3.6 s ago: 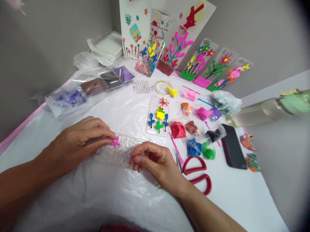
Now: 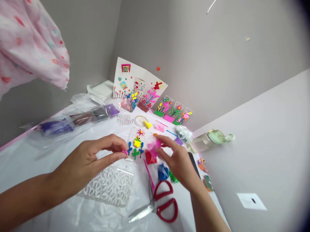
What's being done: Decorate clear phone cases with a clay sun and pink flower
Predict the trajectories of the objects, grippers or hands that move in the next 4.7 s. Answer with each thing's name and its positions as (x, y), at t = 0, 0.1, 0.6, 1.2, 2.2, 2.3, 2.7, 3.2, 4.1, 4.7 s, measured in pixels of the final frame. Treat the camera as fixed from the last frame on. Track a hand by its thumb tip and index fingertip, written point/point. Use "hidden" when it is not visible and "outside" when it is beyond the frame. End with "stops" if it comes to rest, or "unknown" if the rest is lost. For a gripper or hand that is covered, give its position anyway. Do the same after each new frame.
pink clay flower: hidden hidden hidden (93, 171) (93, 171) (93, 171) (93, 171) (93, 171) (93, 171) (103, 162)
bag of magenta clay: (154, 148) (141, 155) (131, 160) (172, 133) stops
pink sculpting tool: (149, 174) (149, 174) (149, 174) (149, 174) (146, 168) (148, 171) (130, 162) (111, 162) (106, 166) (110, 164)
left hand: (126, 152)/(125, 155) (127, 156)/(129, 159) (116, 156)/(127, 160) (96, 142)/(100, 144) (94, 155)/(91, 160) (93, 155)/(91, 161) (93, 157)/(90, 161) (93, 157)/(90, 163) (94, 157)/(91, 163) (104, 153)/(104, 155)
right hand: (159, 147)/(156, 137) (145, 155)/(142, 144) (129, 162)/(125, 147) (171, 141)/(170, 142) (152, 171)/(150, 173) (153, 170)/(151, 173) (138, 163)/(132, 169) (106, 168)/(98, 172) (101, 170)/(92, 175) (112, 173)/(102, 167)

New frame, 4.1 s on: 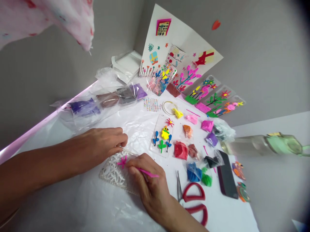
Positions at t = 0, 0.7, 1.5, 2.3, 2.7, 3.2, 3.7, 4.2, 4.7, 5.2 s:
pink clay flower: (123, 162) (132, 155) (132, 156) (137, 169) (136, 169) (137, 167) (133, 166) (142, 155) (149, 160) (149, 162)
pink sculpting tool: (144, 171) (158, 179) hidden (169, 184) (166, 181) (166, 182) (175, 182) (192, 187) (189, 189) (185, 194)
left hand: (122, 145)/(119, 150) (136, 148)/(133, 146) (135, 158)/(136, 158) (144, 171)/(142, 168) (144, 173)/(142, 170) (145, 175)/(138, 175) (146, 177)/(137, 179) (154, 162)/(150, 164) (160, 163)/(155, 161) (158, 162)/(155, 159)
right hand: (133, 166)/(122, 169) (146, 174)/(137, 168) (152, 178)/(146, 174) (145, 178)/(140, 174) (145, 176)/(143, 178) (146, 176)/(144, 180) (144, 179)/(149, 185) (153, 173)/(151, 181) (151, 171)/(151, 177) (150, 175)/(151, 173)

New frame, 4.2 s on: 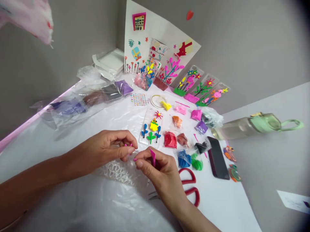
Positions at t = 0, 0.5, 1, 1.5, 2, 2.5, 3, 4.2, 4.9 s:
pink clay flower: (128, 146) (135, 150) (136, 151) (137, 152) (137, 153) (135, 155) (136, 156) (135, 157) (135, 158)
pink sculpting tool: (153, 157) (153, 160) (148, 163) (155, 157) (155, 159) (151, 163) (156, 150) (153, 153) (151, 153)
left hand: (137, 150)/(135, 153) (143, 149)/(140, 150) (142, 150)/(140, 148) (141, 146)/(141, 149) (141, 147)/(139, 151) (144, 150)/(139, 155) (143, 151)/(141, 150) (141, 160)/(141, 147) (140, 160)/(140, 152)
right hand: (135, 159)/(135, 167) (136, 158)/(135, 164) (134, 162)/(135, 160) (142, 155)/(141, 160) (141, 156)/(139, 154) (141, 161)/(136, 156) (139, 153)/(139, 149) (137, 155)/(137, 159) (138, 153)/(135, 157)

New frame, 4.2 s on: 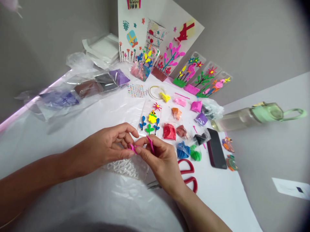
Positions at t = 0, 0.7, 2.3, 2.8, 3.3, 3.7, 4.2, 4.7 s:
pink clay flower: (133, 149) (133, 151) (125, 152) stops
pink sculpting tool: (151, 144) (149, 145) (268, 162) outside (252, 155) (195, 139) (146, 125) (140, 126)
bag of yellow clay: (165, 97) (165, 97) (165, 97) (165, 97) (164, 96) (161, 96) (140, 125) (136, 128)
right hand: (134, 147)/(135, 151) (135, 145)/(133, 149) (262, 159)/(239, 158) outside/(296, 176) (171, 96)/(173, 93) (160, 97)/(164, 94) (143, 130)/(144, 126) (140, 131)/(140, 128)

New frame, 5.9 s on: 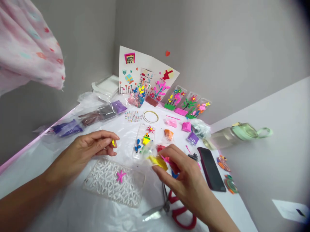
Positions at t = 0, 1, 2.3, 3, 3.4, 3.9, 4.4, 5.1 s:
pink sculpting tool: (166, 159) (154, 180) (153, 181) (195, 149) (197, 146) (149, 227) (148, 187) (151, 181)
bag of yellow clay: (157, 161) (147, 179) (143, 179) (187, 147) (186, 142) (182, 144) stops
small yellow clay piece: (113, 143) (132, 168) hidden hidden hidden hidden hidden hidden
left hand: (113, 138)/(115, 139) (132, 167)/(132, 170) (132, 176)/(129, 180) (122, 159)/(118, 166) (123, 159)/(122, 157) (117, 147)/(105, 163) (120, 159)/(124, 163) (123, 169)/(119, 178)
right hand: (156, 164)/(159, 166) (145, 183)/(148, 183) (145, 184)/(147, 185) (189, 148)/(189, 147) (190, 142)/(191, 139) outside/(129, 228) (137, 191)/(134, 205) (146, 169)/(135, 191)

